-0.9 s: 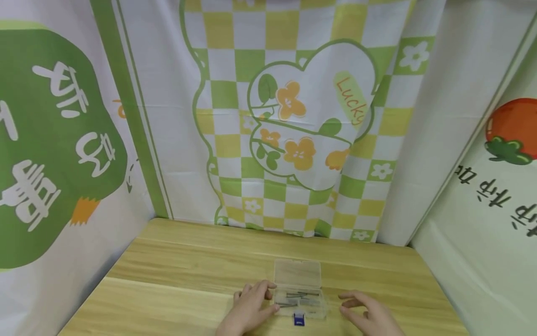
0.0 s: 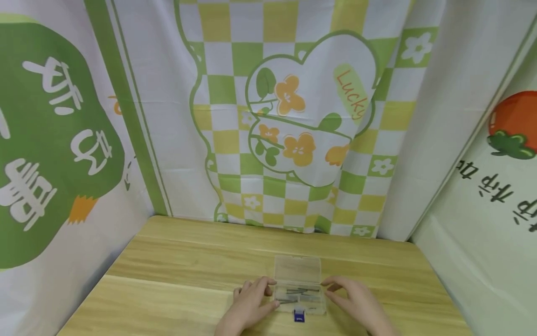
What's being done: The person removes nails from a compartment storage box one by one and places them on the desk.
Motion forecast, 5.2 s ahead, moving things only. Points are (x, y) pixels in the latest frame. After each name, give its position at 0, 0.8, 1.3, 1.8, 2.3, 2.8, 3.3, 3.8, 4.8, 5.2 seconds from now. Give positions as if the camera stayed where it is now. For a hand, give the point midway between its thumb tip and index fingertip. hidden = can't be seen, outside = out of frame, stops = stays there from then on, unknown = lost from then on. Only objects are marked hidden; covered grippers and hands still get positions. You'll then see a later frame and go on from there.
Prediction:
right hand: (326, 288) (314, 285) (312, 285) (311, 287) (308, 290) stops

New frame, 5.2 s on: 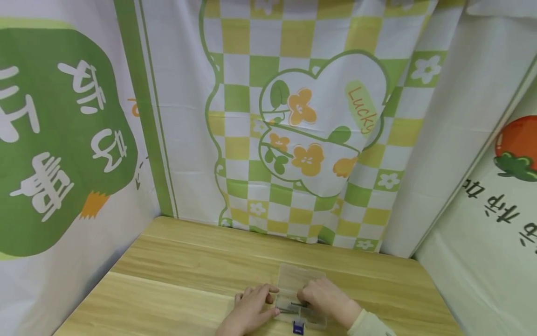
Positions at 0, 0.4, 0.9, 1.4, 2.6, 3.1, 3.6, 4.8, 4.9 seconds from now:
thin steel nail: hidden hidden hidden (307, 302) (313, 292) (321, 297) (328, 301) (351, 312) (354, 314)
right hand: (311, 302) (312, 302) (310, 304) (312, 305) (314, 292) (322, 295) (330, 297) (350, 302) (351, 302)

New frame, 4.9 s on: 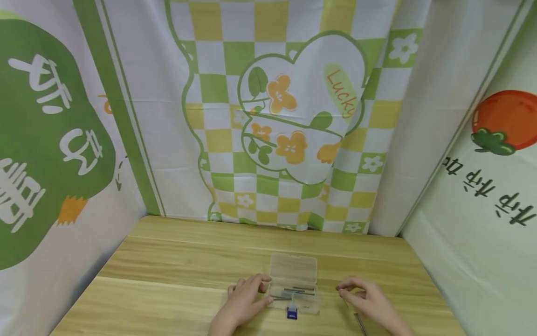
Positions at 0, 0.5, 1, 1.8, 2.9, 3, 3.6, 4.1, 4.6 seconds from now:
thin steel nail: (343, 297) (349, 302) (352, 303) (353, 307) stops
right hand: (340, 286) (346, 290) (349, 294) stops

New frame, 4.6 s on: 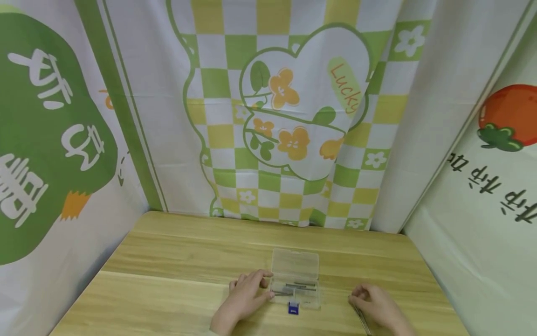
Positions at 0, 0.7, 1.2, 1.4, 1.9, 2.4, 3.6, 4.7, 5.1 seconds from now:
right hand: (352, 294) (343, 280) (324, 275) (316, 275) (303, 280) stops

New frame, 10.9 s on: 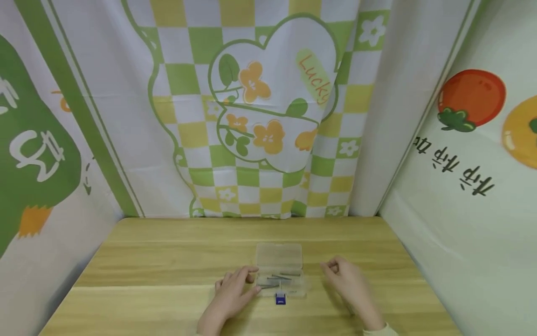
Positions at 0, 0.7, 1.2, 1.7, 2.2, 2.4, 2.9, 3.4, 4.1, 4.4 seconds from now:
right hand: (325, 265) (291, 269) (285, 272) (281, 275) (282, 275) (285, 275) (288, 276) (286, 280) stops

